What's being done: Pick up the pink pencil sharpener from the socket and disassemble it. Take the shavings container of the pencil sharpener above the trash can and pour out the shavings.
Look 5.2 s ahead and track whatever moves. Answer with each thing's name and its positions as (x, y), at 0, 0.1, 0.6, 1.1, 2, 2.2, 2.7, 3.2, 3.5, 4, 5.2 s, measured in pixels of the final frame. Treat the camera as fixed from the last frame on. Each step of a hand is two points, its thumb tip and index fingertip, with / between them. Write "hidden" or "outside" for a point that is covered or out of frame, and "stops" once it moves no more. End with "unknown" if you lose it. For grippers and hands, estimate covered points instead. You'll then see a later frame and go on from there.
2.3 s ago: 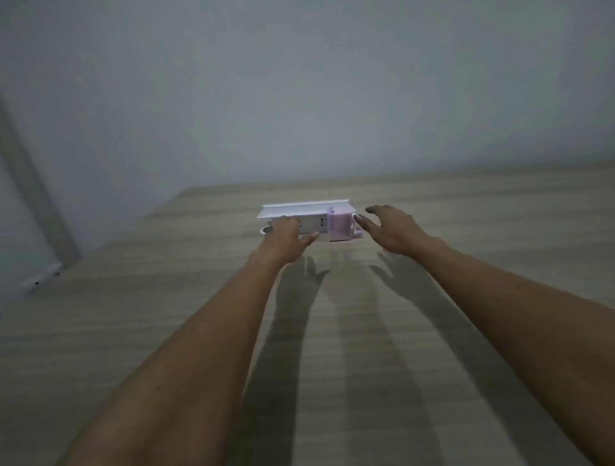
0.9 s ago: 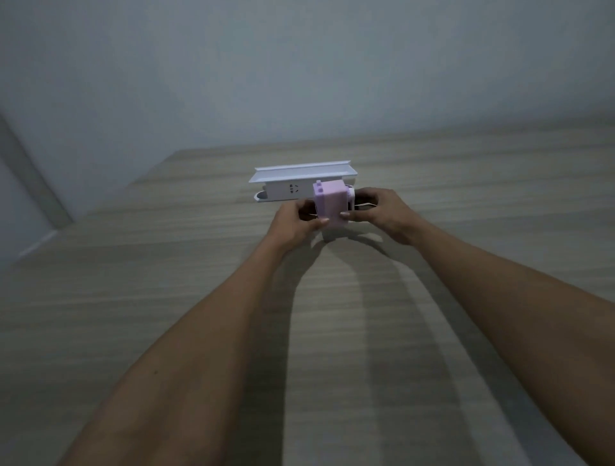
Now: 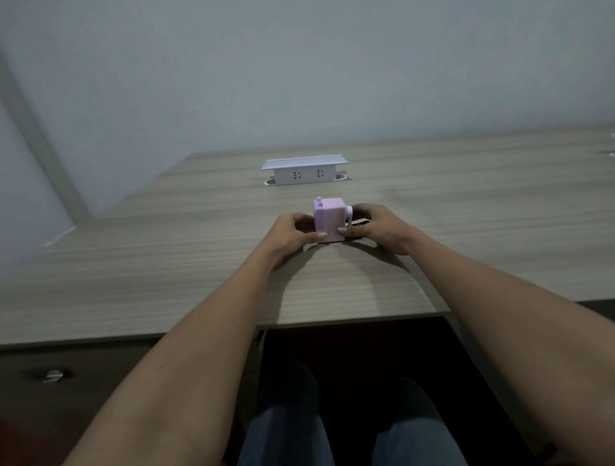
translucent pink shavings container: hidden hidden hidden (307, 232) (327, 169) (373, 155) (551, 178) outside outside outside outside
left hand: (323, 239)/(318, 225) (324, 239)/(318, 226) (319, 241)/(314, 228) (301, 243)/(300, 230) (317, 183)/(311, 169) (362, 172)/(356, 158) (537, 195)/(526, 178) outside outside outside outside
right hand: (342, 233)/(340, 219) (342, 234)/(340, 218) (340, 236)/(338, 221) (340, 237)/(339, 221) (350, 180)/(357, 158) (388, 163)/(386, 149) (576, 191)/(566, 170) outside outside outside outside

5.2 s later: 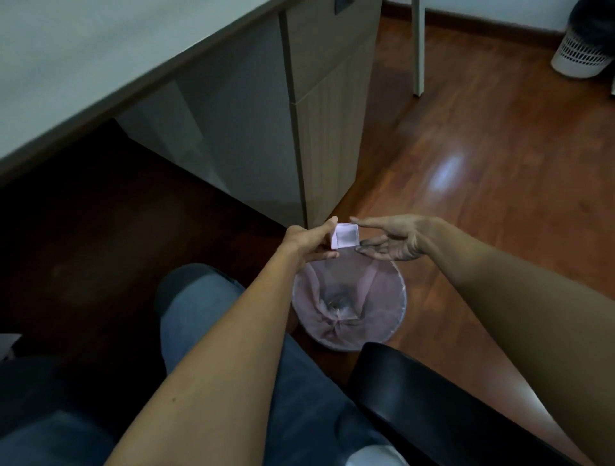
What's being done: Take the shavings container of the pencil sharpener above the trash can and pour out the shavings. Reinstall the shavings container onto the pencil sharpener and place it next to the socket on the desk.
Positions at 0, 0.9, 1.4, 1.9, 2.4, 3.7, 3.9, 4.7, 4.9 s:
translucent pink shavings container: (345, 235) (331, 109) outside outside hidden outside outside hidden hidden
left hand: (339, 219)/(333, 239) (326, 137)/(311, 105) outside outside unknown
right hand: (362, 224)/(360, 231) (351, 130)/(342, 100) outside outside unknown

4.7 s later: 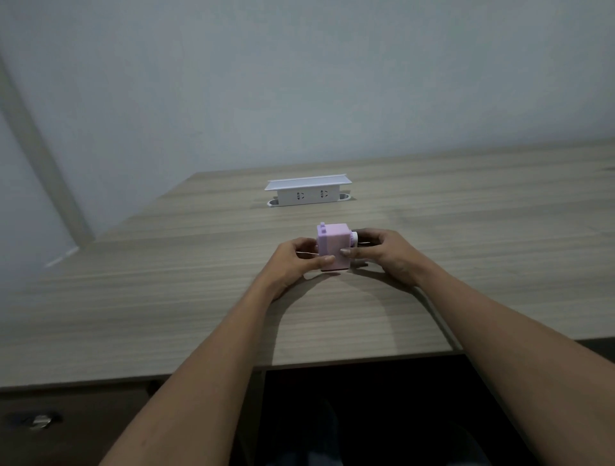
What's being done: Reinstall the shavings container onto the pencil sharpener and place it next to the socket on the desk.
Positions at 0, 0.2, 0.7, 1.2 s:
pink pencil sharpener: (334, 246) (335, 243) (343, 205) (342, 192)
left hand: (330, 260)/(325, 246) (330, 254)/(328, 241) (338, 215)/(335, 206) (338, 196)/(335, 192)
right hand: (346, 253)/(342, 234) (348, 253)/(343, 236) (354, 213)/(349, 203) (348, 197)/(346, 190)

